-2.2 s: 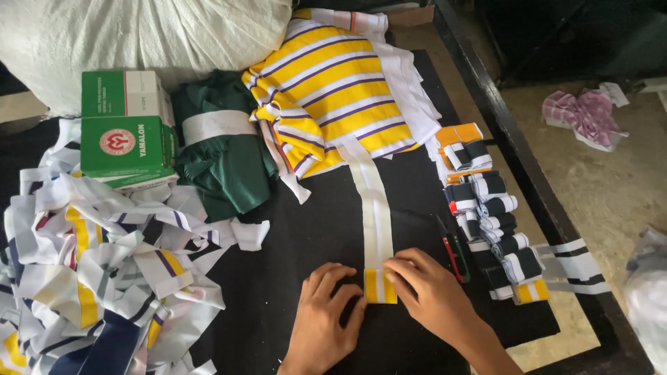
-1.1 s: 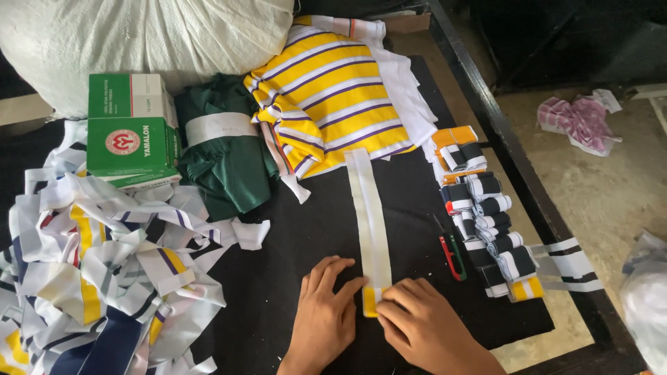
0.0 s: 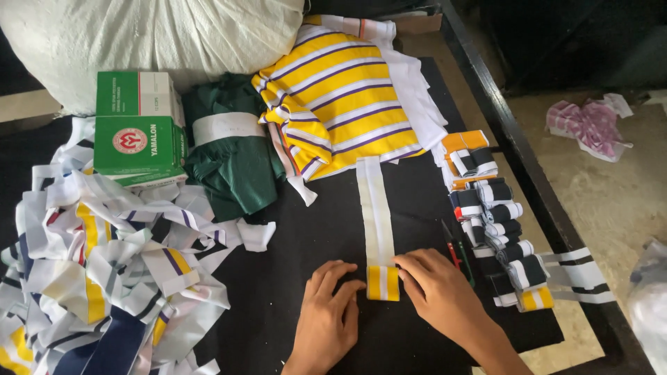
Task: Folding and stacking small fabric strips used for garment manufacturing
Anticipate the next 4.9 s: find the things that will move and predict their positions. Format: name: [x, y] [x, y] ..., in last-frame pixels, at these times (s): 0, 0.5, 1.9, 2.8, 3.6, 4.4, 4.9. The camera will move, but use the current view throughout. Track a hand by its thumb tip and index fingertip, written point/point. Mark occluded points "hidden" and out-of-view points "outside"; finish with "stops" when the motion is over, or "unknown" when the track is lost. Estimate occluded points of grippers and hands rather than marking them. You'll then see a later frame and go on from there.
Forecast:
yellow and white fabric strip: [377, 230] [378, 231] [379, 244] [378, 233] [377, 233] [379, 246] [379, 244]
left hand: [350, 295]/[361, 285] [354, 294]/[365, 272] [352, 299]/[369, 279] [354, 291]/[359, 268] [356, 292]/[361, 264] [356, 292]/[362, 268] [356, 289]/[358, 262]
right hand: [403, 276]/[394, 260] [404, 280]/[392, 262] [389, 312]/[388, 309] [395, 271]/[388, 260] [385, 287]/[384, 284] [389, 268]/[387, 263] [402, 269]/[390, 253]

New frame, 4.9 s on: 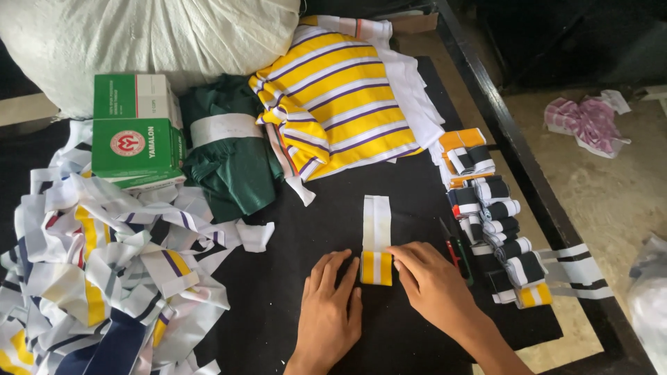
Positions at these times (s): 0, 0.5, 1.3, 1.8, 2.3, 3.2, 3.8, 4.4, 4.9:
yellow and white fabric strip: [376, 242] [376, 243] [376, 257] [377, 254] [375, 254] [370, 277] [367, 271] [376, 296] [378, 283]
left hand: [355, 287]/[356, 260] [355, 288]/[356, 260] [356, 290]/[360, 265] [354, 288]/[358, 265] [351, 287]/[358, 270] [351, 288]/[357, 274] [350, 286]/[356, 267] [368, 301]/[365, 289] [363, 295]/[367, 281]
right hand: [400, 266]/[388, 251] [379, 288]/[380, 280] [385, 272]/[385, 269] [383, 257]/[376, 245] [386, 276]/[383, 269] [380, 274]/[375, 268] [376, 286]/[376, 275] [382, 287]/[381, 292] [383, 281]/[382, 269]

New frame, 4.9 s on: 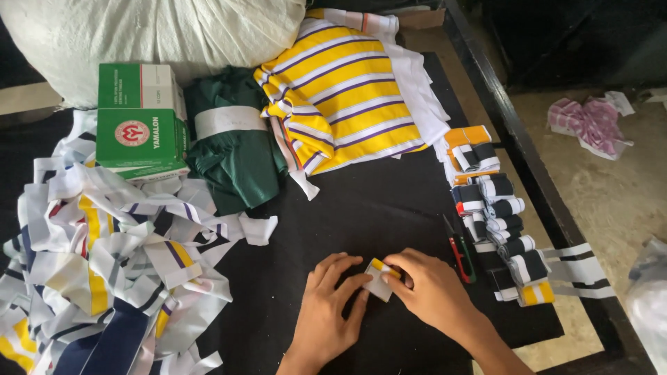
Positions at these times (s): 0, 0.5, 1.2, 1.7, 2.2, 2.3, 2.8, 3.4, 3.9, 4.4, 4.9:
yellow and white fabric strip: [380, 279] [381, 279] [375, 284] [379, 291] [395, 302] [404, 303] [543, 300] stops
left hand: [366, 291]/[370, 277] [366, 291]/[371, 280] [362, 282]/[360, 263] [369, 296]/[365, 287] [390, 309]/[385, 298] [396, 319]/[392, 288] [396, 313]/[397, 297] [394, 311]/[397, 297] [393, 311]/[395, 298] [351, 299]/[374, 278] [247, 292]/[259, 283]
right hand: [386, 277]/[384, 265] [387, 276]/[385, 268] [377, 297]/[377, 287] [381, 299]/[381, 291] [403, 310]/[400, 285] [413, 312]/[419, 285] [552, 303]/[563, 301] [548, 293]/[555, 294] [569, 304]/[576, 299] [382, 297]/[375, 295] [379, 286]/[370, 290]

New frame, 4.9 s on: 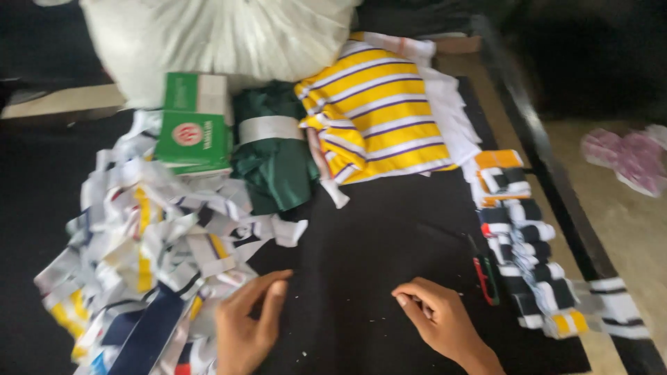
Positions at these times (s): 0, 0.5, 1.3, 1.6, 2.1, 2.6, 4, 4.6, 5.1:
yellow and white fabric strip: [70, 316] [70, 316] [178, 228] [244, 237] [204, 301] [168, 326] [486, 323] [482, 330] [468, 335]
heap of mixed fabric strips: [156, 255] [156, 255] [181, 256] [185, 258] [195, 255] [190, 256] [196, 248] stops
left hand: [279, 283]/[289, 277] [96, 307]/[62, 304] [197, 259]/[192, 231] [256, 265]/[253, 240] [172, 286]/[194, 281] [136, 322]/[139, 309] [475, 350]/[469, 311] [428, 321]/[439, 306] [398, 309]/[409, 290]
right hand: [401, 295]/[392, 298] [404, 296]/[397, 296] [404, 299]/[394, 299] [405, 300]/[396, 300] [405, 301]/[396, 300] [405, 301]/[396, 301] [528, 347]/[500, 337] [473, 344]/[464, 330] unknown

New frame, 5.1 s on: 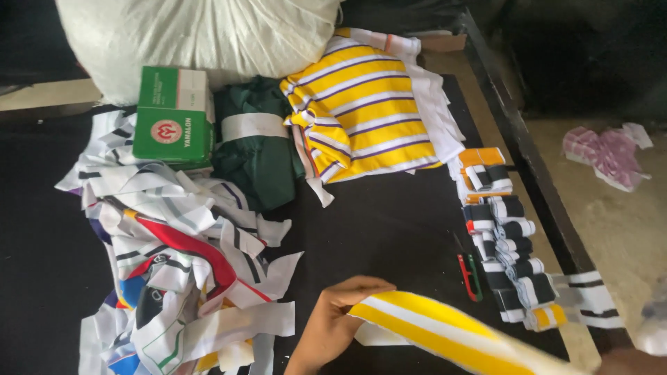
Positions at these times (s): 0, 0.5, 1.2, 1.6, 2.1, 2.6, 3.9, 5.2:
yellow and white fabric strip: [453, 333] [510, 275] [408, 230] [397, 238] [390, 239] [390, 244] [391, 240] [395, 241]
left hand: [385, 309]/[395, 290] [365, 288]/[376, 286] [394, 308]/[399, 323] [400, 313]/[378, 256] [391, 295]/[388, 269] [377, 295]/[377, 278] [376, 349]/[381, 324] [382, 332]/[386, 323]

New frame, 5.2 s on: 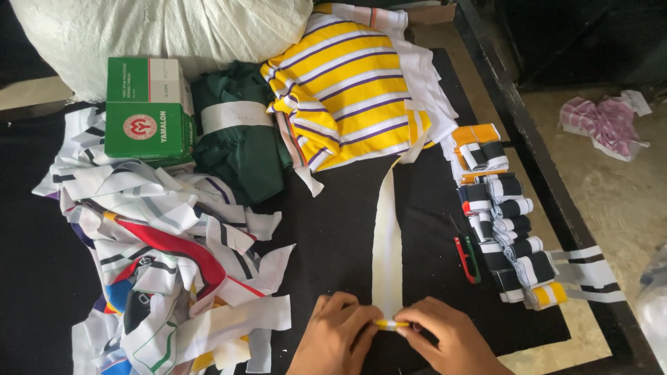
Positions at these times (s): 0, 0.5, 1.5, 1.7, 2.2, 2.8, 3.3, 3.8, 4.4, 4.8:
yellow and white fabric strip: [387, 229] [387, 230] [388, 226] [387, 226] [388, 227] [399, 227] stops
left hand: [377, 324]/[381, 314] [371, 315]/[375, 301] [375, 316]/[373, 306] [373, 313]/[375, 304] [378, 311]/[378, 307] [386, 327]/[388, 297] [376, 314]/[380, 293] [377, 315]/[382, 302] [391, 319]/[394, 300] [377, 315]/[392, 291]
right hand: [399, 332]/[394, 322] [398, 316]/[392, 301] [395, 293]/[396, 281] [400, 299]/[396, 284] [399, 316]/[397, 308] [408, 326]/[404, 322] [403, 300]/[401, 292] [409, 299]/[406, 281] [414, 287]/[408, 277] [402, 317]/[398, 310]

